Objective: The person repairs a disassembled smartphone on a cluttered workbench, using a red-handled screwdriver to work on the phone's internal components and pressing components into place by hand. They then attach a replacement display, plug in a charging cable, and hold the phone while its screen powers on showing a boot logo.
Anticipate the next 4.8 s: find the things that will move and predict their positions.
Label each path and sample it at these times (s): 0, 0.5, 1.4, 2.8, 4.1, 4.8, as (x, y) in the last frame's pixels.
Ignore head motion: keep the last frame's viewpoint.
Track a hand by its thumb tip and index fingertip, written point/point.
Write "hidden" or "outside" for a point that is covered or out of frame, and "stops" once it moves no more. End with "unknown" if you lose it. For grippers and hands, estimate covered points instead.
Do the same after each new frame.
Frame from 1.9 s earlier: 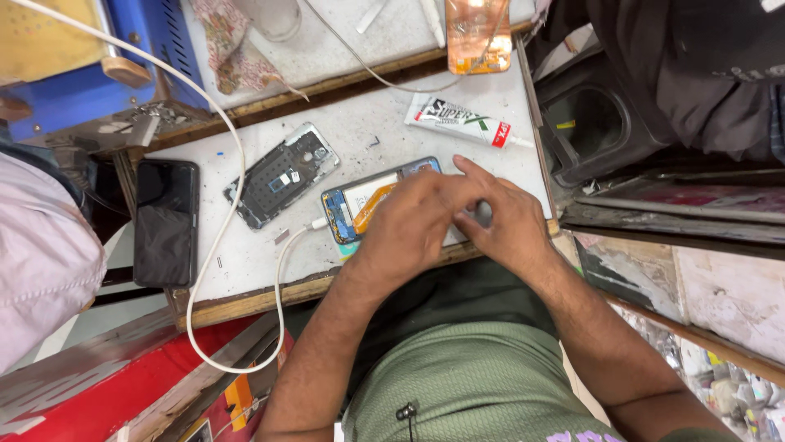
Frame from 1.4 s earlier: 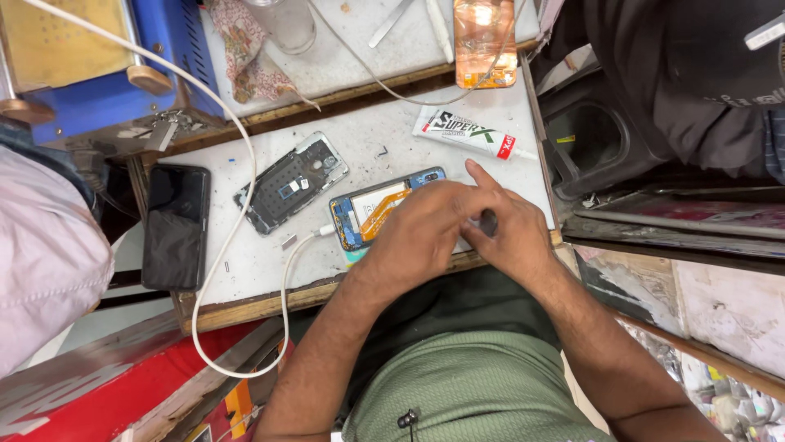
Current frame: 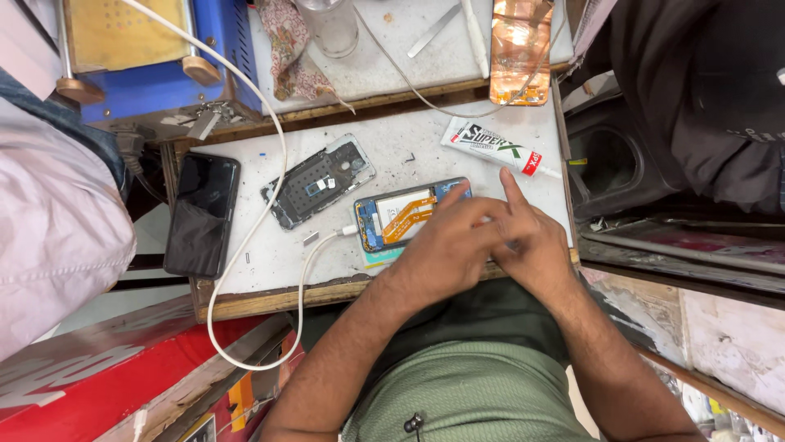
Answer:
red-handled screwdriver: hidden hidden (350, 184) (254, 227) (419, 254) (433, 263)
left hand: (489, 243)/(523, 221) (469, 225)/(483, 204) (364, 186)/(312, 151) (268, 224)/(201, 204) (436, 261)/(388, 227) (448, 266)/(409, 243)
right hand: (494, 241)/(504, 173) (484, 235)/(503, 171) (491, 226)/(492, 201) (371, 188)/(369, 176) (468, 258)/(468, 248) (466, 262)/(472, 250)

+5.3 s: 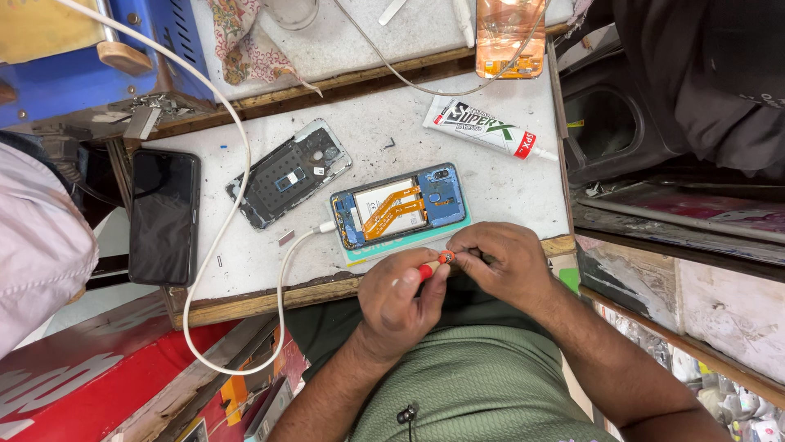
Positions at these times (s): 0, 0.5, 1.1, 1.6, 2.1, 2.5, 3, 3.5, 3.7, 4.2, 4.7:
red-handled screwdriver: (427, 270) (419, 267) (446, 202) (479, 209) (443, 189) (439, 187) (434, 186) (435, 187) (435, 187) (440, 193) (481, 206)
left hand: (445, 266)/(410, 269) (437, 262)/(416, 258) (461, 203)/(443, 184) (479, 228)/(511, 208) (466, 198)/(442, 157) (462, 195)/(434, 154) (455, 192)/(425, 152) (456, 193)/(427, 153) (458, 195)/(429, 156) (464, 199)/(437, 162) (476, 223)/(506, 206)
right hand: (452, 257)/(457, 245) (453, 257)/(456, 232) (480, 217)/(497, 165) (480, 222)/(496, 168) (478, 219)/(488, 172) (473, 221)/(478, 182) stops

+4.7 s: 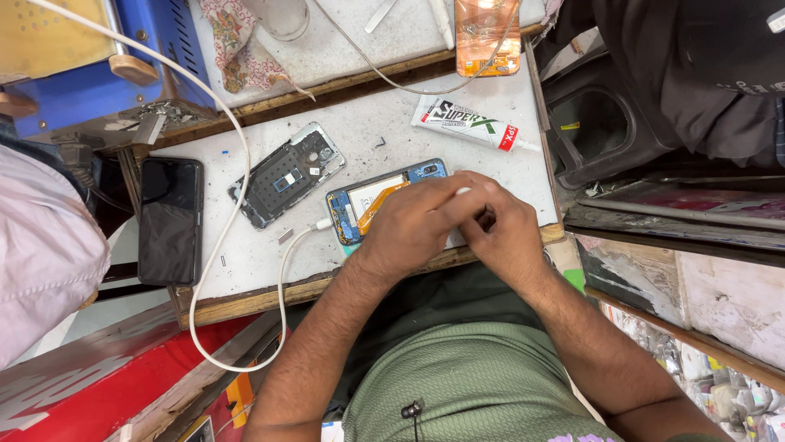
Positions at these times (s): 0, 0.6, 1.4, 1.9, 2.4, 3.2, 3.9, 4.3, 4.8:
left hand: (459, 210)/(482, 190) (464, 210)/(489, 180) (458, 208)/(490, 177) (464, 206)/(491, 182) (457, 207)/(499, 182) (442, 204)/(494, 180) (436, 212)/(492, 180) (442, 219)/(497, 186) (440, 222)/(486, 180)
right hand: (459, 211)/(463, 173) (477, 204)/(481, 156) (456, 220)/(462, 171) (456, 220)/(464, 179) (473, 209)/(482, 164) (469, 202)/(496, 121) (461, 200)/(486, 131) stops

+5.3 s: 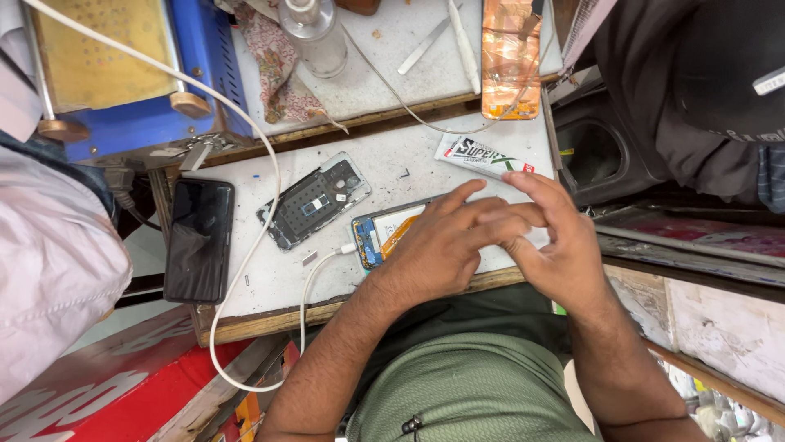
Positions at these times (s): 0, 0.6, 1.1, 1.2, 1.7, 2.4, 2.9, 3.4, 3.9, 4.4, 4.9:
red-handled screwdriver: hidden (477, 117) (418, 54) (425, 65) stops
blue disassembled smartphone: (400, 230) (416, 229) (411, 233) (411, 231) (416, 231) (449, 235) (447, 241) (447, 250) (466, 286) (460, 290) (471, 293)
left hand: (472, 251)/(520, 223) (403, 243)/(402, 200) (401, 260)/(387, 207) (401, 259)/(388, 206) (408, 261)/(387, 213) (448, 291)/(446, 271) (405, 309)/(402, 276) (421, 286)/(415, 256) (445, 320)/(439, 294) (445, 327)/(437, 298) (456, 343)/(466, 281)
right hand: (494, 234)/(515, 180) (491, 137)/(477, 123) (427, 108)/(397, 94) (442, 133)/(407, 112) (436, 293)/(431, 270) (461, 247)/(447, 232) (462, 236)/(445, 220) (458, 253)/(441, 236) (489, 271)/(473, 256) (490, 265)/(475, 253) (509, 280)/(487, 263)

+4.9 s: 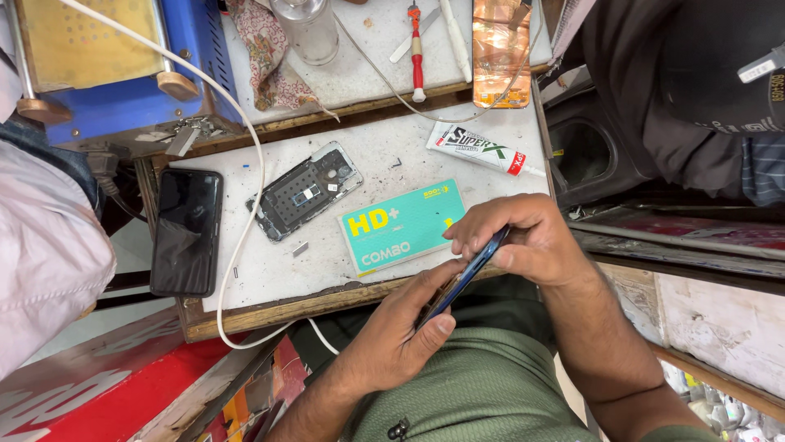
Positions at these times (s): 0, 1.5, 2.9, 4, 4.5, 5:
blue disassembled smartphone: (464, 276) (412, 243) (420, 225) stops
left hand: (449, 321)/(459, 263) (411, 245)/(419, 228) (372, 220)/(447, 217) (375, 203)/(443, 214) stops
right hand: (502, 257)/(480, 243) (447, 242)/(430, 226) (450, 219)/(432, 215) (455, 210)/(436, 213) stops

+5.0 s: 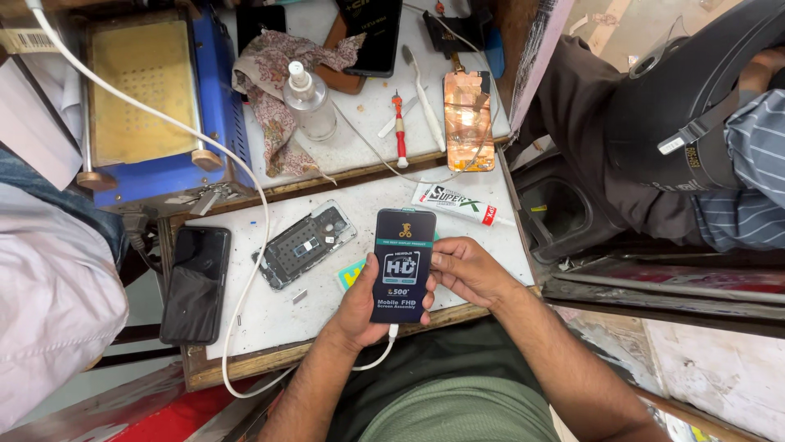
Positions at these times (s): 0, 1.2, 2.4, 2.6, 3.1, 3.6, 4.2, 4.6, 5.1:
blue disassembled smartphone: (402, 266) (402, 265) (401, 264) (402, 265) (402, 267) (402, 267) (402, 266) (403, 267) (386, 263)
left hand: (367, 251)/(426, 259) (366, 251)/(424, 260) (366, 250)/(424, 259) (366, 251)/(424, 259) (367, 251)/(425, 262) (367, 251)/(426, 260) (366, 251)/(424, 261) (367, 253)/(425, 261) (349, 252)/(409, 253)
right hand: (435, 256)/(420, 262) (434, 257)/(423, 266) (434, 256)/(422, 263) (435, 257)/(423, 264) (434, 258)/(423, 264) (435, 257)/(421, 263) (434, 257)/(422, 264) (436, 258)/(424, 265) (482, 206)/(475, 190)

